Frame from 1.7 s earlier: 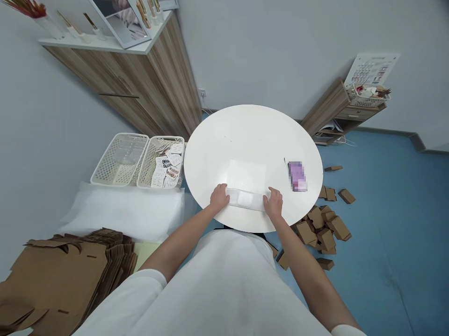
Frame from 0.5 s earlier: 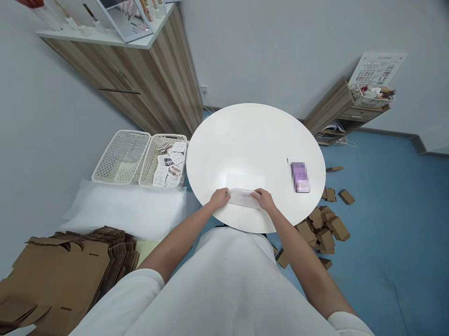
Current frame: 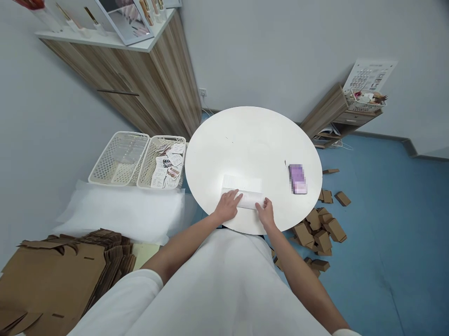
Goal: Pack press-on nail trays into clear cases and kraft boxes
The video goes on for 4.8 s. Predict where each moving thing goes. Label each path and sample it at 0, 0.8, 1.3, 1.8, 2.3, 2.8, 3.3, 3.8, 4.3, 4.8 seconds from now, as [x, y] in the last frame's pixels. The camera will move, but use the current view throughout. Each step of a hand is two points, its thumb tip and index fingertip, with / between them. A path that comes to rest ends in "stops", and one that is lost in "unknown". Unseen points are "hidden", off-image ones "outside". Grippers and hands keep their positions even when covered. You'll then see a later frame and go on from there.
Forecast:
white foam-wrapped nail case: [245, 198] [238, 195] [234, 194] [231, 196] [231, 197] [236, 194] [235, 196] [237, 203] [238, 200] [238, 195]
left hand: [234, 208]/[241, 194] [240, 216]/[243, 199] [232, 213]/[230, 199] [225, 202]/[222, 200] [228, 202]/[221, 197] [233, 204]/[232, 199] [231, 207]/[238, 199] [232, 213]/[239, 202] [235, 208]/[234, 202] [232, 198]/[231, 192]
right hand: [259, 203]/[266, 196] [245, 196]/[245, 194] [242, 206]/[241, 196] [240, 209]/[237, 200] [239, 209]/[236, 200] [240, 204]/[240, 198] [240, 205]/[238, 197] [240, 222]/[236, 203] [241, 209]/[240, 206] [244, 199]/[244, 192]

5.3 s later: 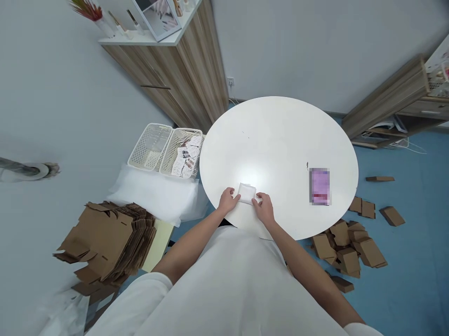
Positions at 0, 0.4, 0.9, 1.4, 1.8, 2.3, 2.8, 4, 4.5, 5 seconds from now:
white foam-wrapped nail case: [247, 193] [240, 186] [213, 159] stops
brown kraft mailer box: [100, 238] [100, 238] [100, 238] [100, 238] [100, 238] [100, 238] [98, 236] [76, 240] [126, 211] [211, 182]
left hand: [239, 195]/[234, 191] [234, 188]/[232, 186] [208, 168]/[208, 160] [210, 169]/[206, 158] [206, 192]/[205, 184] [164, 226]/[161, 218] [118, 258]/[114, 252] [105, 260]/[111, 245] [147, 239]/[155, 224] [193, 209]/[188, 200]
right hand: [254, 200]/[256, 195] [246, 191]/[249, 189] [216, 167]/[220, 161] [213, 169]/[221, 159] [221, 187]/[225, 177] [182, 214]/[182, 210] [130, 219]/[128, 211] [69, 252]/[84, 226] [145, 213]/[145, 195] [240, 190]/[244, 176]

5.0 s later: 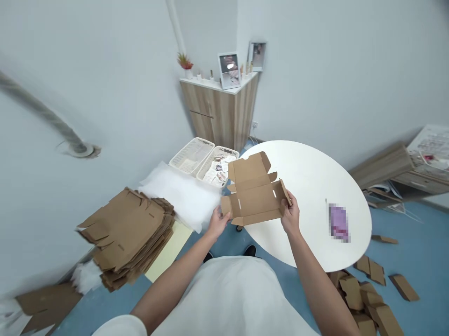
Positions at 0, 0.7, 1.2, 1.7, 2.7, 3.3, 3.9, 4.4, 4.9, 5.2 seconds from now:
brown kraft mailer box: [254, 191] [283, 208] [283, 209] [283, 209] [280, 208] [278, 207] [273, 209] [275, 209] [279, 210] [280, 210]
left hand: [231, 212]/[223, 206] [258, 211]/[258, 207] [266, 230]/[272, 220] [267, 224]/[277, 208] [262, 225]/[254, 200] [268, 216]/[262, 206] [257, 214]/[257, 212] [265, 230]/[263, 201] [266, 230]/[267, 203] [270, 232]/[269, 205]
right hand: [284, 201]/[286, 192] [310, 235]/[308, 231] [301, 212]/[301, 204] [302, 214]/[296, 208] [286, 230]/[288, 208] [281, 230]/[282, 209] [278, 237]/[279, 211] [280, 236]/[280, 212] [297, 230]/[307, 221] [295, 231]/[297, 221]

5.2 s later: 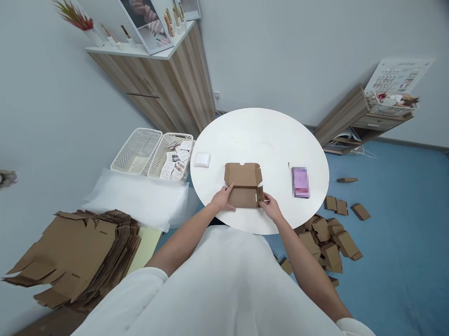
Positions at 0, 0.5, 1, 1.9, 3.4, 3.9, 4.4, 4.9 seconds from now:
white foam-wrapped nail case: [202, 160] [202, 160] [202, 160] [202, 160] [244, 178] [249, 190] [249, 192] [243, 192]
brown kraft mailer box: [243, 187] [247, 186] [250, 185] [254, 179] [254, 179] [254, 179] [254, 179] [250, 178]
left hand: [236, 211]/[233, 184] [240, 213]/[236, 185] [243, 210]/[236, 185] [235, 201]/[231, 186] [233, 191]/[236, 177] [247, 199]/[246, 190] [244, 189]/[242, 185] [233, 166]/[240, 170]
right hand: [260, 203]/[262, 193] [261, 200]/[262, 196] [260, 199]/[264, 195] [271, 195]/[276, 190] [245, 190]/[246, 184] [255, 201]/[254, 195] [264, 191]/[263, 186] [272, 173]/[264, 172]

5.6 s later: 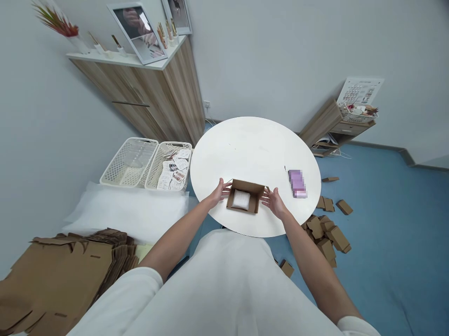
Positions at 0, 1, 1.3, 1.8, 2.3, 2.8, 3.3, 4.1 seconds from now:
brown kraft mailer box: [245, 195] [242, 204] [242, 205] [244, 201] [246, 197] [246, 199] [247, 202] [252, 206]
left hand: [221, 179]/[232, 185] [230, 204]/[224, 196] [227, 207]/[226, 198] [233, 206]/[232, 196] [234, 195]/[234, 188] [231, 193]/[231, 188] [231, 203]/[232, 194] [241, 208]/[238, 198]
right hand: [278, 188]/[262, 188] [257, 209]/[260, 203] [258, 214]/[260, 205] [261, 208]/[261, 201] [263, 193]/[263, 204] [262, 201]/[261, 196] [261, 209]/[263, 200] [266, 212]/[267, 205]

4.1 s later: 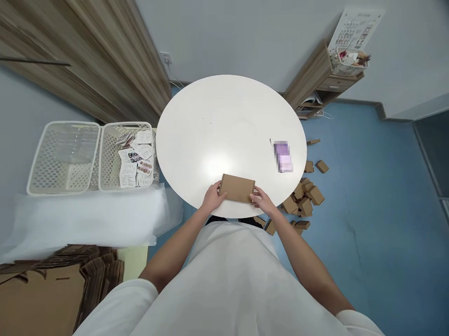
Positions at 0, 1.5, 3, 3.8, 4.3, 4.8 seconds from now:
left hand: [226, 193]/[222, 182] [312, 206]/[313, 191] [163, 235]/[158, 226] [140, 177]/[138, 174] unknown
right hand: [252, 195]/[253, 185] [330, 223]/[334, 218] [119, 221]/[110, 220] [150, 169]/[140, 164] [150, 169]/[144, 165] [146, 171]/[135, 159]

